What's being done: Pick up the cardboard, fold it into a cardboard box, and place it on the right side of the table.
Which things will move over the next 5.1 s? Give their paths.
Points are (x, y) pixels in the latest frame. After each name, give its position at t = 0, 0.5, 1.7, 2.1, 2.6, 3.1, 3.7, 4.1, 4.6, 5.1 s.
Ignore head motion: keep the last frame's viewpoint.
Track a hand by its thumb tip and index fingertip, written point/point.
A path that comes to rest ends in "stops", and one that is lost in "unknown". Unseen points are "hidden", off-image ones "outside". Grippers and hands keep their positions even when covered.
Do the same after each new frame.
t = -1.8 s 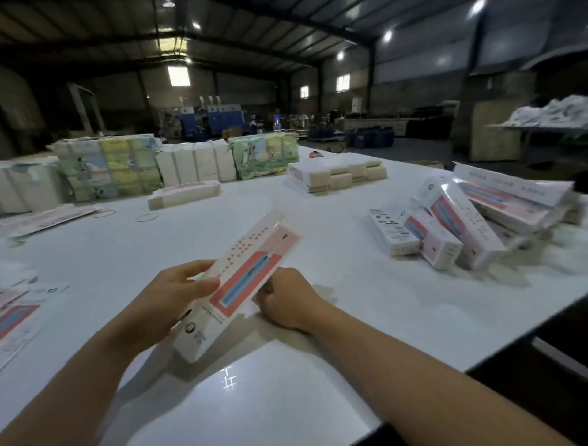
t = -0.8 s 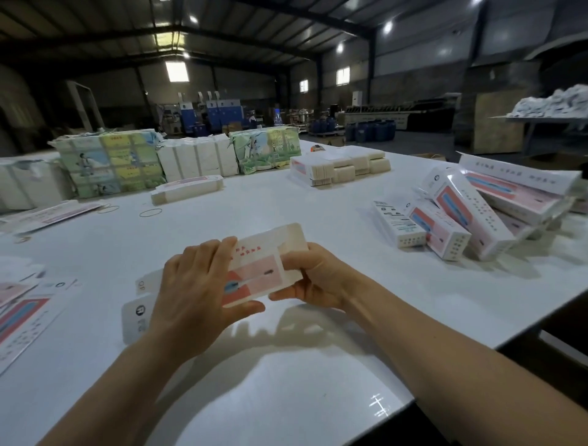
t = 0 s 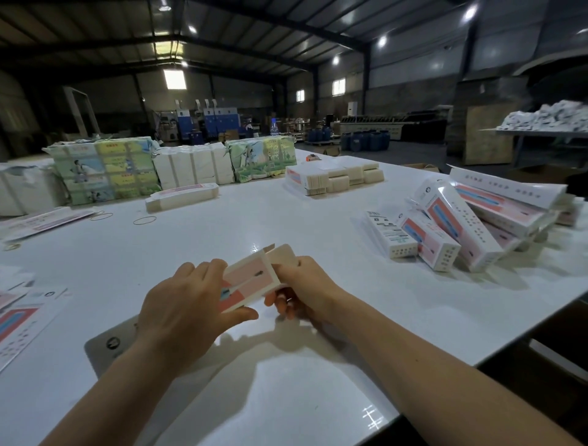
white and pink toothbrush carton: (198, 305) (204, 290) (196, 307) (187, 305) (188, 312) (177, 312) (183, 290) (183, 291) (181, 301) (178, 299)
left hand: (250, 324)/(218, 290) (241, 283)/(217, 258) (259, 292)/(230, 259) (252, 283)/(222, 256) (261, 291)/(230, 251) (249, 288)/(218, 249) (241, 300)/(216, 253) (239, 299)/(215, 253) (243, 302)/(214, 265) (237, 302)/(215, 259)
right hand: (261, 268)/(252, 285) (274, 259)/(269, 250) (274, 259)/(266, 229) (251, 260)/(289, 222) (259, 260)/(252, 244) (257, 258)/(243, 253) (261, 252)/(251, 231) (269, 252)/(251, 238) (262, 266)/(259, 234) (249, 291)/(244, 232)

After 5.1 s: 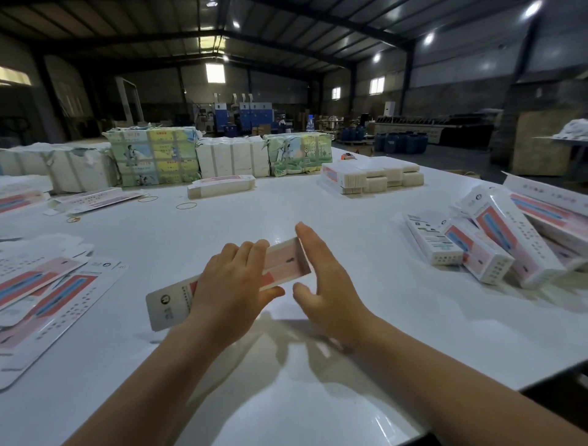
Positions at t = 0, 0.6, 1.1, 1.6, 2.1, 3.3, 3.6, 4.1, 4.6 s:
white and pink toothbrush carton: (234, 280) (348, 157) (524, 192) stops
white and pink toothbrush carton: hidden hidden hidden hidden outside outside outside (259, 288) (243, 273)
left hand: (279, 290)/(261, 247) (278, 277)/(260, 242) (292, 286)/(279, 278) (257, 287)/(269, 295) (140, 251)/(150, 246) outside (11, 177)/(19, 161) (273, 262)/(270, 246) (279, 289)/(253, 231)
right hand: (293, 281)/(293, 224) (383, 187)/(385, 154) (543, 209)/(542, 194) (282, 263)/(275, 264) (271, 287)/(262, 295) (266, 299)/(257, 302) (257, 291)/(251, 296) (283, 282)/(277, 276) (291, 244)/(276, 246)

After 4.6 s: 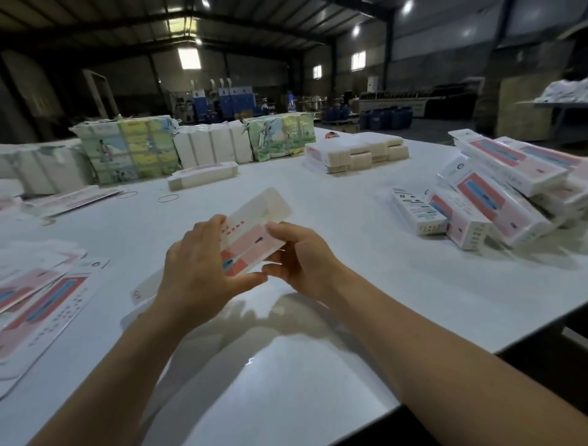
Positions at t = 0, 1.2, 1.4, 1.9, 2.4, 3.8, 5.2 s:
white and pink toothbrush carton: (219, 259) (198, 262) (192, 263) (199, 268) (195, 277) (184, 285) (169, 295)
left hand: (261, 272)/(229, 216) (254, 257)/(219, 237) (247, 254)/(210, 240) (260, 270)/(236, 242) (262, 259)/(232, 246) (251, 291)/(218, 250) (254, 293)/(224, 255)
right hand: (268, 226)/(252, 229) (296, 211)/(292, 213) (268, 232)/(260, 219) (268, 234)/(253, 216) (265, 229)/(258, 202) (269, 236)/(251, 244) (238, 291)/(221, 233)

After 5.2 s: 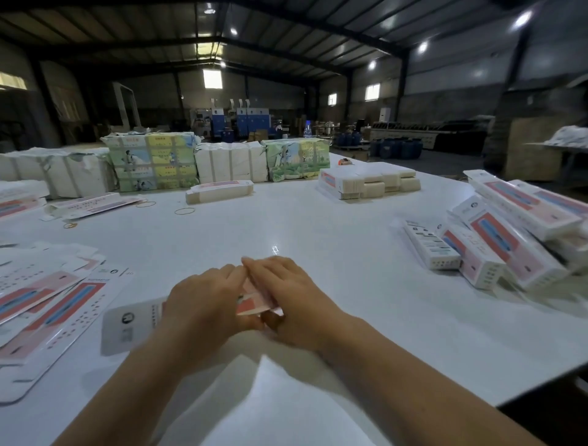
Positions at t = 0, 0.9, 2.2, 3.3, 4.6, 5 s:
white and pink toothbrush carton: (198, 311) (495, 221) hidden (476, 224) stops
white and pink toothbrush carton: (23, 296) hidden outside (237, 270) (217, 286) (214, 274)
left hand: (274, 315)/(246, 274) (277, 300)/(265, 293) (36, 315)/outside (262, 307)/(237, 243) (264, 310)/(247, 258) (253, 286)/(228, 274)
right hand: (257, 311)/(245, 253) (494, 234)/(491, 218) (250, 298)/(243, 297) (285, 247)/(273, 250) (285, 275)/(269, 276) (297, 250)/(289, 241)

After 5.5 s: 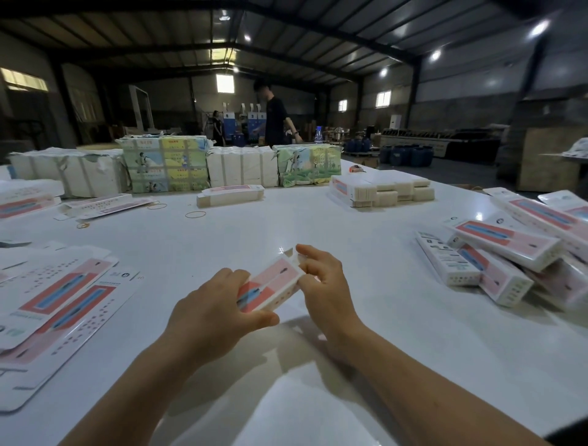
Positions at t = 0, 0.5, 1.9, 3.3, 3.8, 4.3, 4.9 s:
white and pink toothbrush carton: (237, 300) (229, 299) (220, 298) (216, 304) (221, 298) (451, 242) (459, 247)
left hand: (280, 310)/(257, 278) (269, 313)/(250, 270) (267, 305)/(244, 264) (270, 306)/(240, 271) (248, 330)/(244, 286) (259, 327)/(257, 307) (227, 315)/(238, 310)
right hand: (295, 268)/(285, 252) (286, 274)/(295, 239) (287, 258)/(274, 267) (286, 265)/(275, 282) (271, 319)/(252, 269) (468, 255)/(469, 243) (264, 306)/(267, 317)

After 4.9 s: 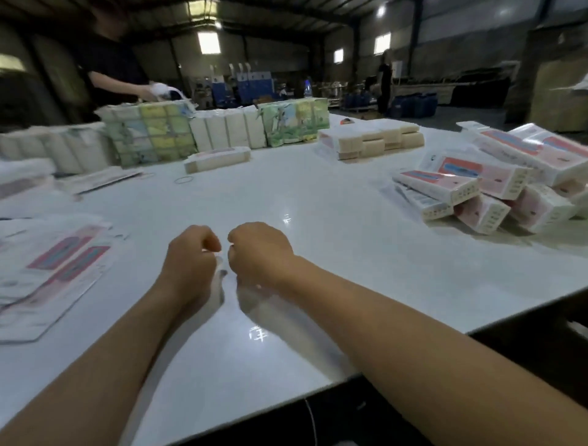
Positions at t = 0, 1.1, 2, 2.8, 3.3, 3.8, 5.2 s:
white and pink toothbrush carton: (53, 252) (29, 252) (215, 247) (198, 263) (204, 252) (201, 237) (207, 252)
left hand: (206, 260)/(215, 254) (37, 264)/outside (208, 238)/(194, 224) (252, 276)/(233, 219) (235, 266)/(218, 234) (236, 241)/(207, 225) (244, 258)/(217, 240)
right hand: (237, 248)/(241, 257) (230, 259)/(230, 270) (273, 214)/(266, 220) (240, 257)/(234, 247) (262, 223)/(253, 227) (279, 211)/(279, 193) (261, 212)/(267, 203)

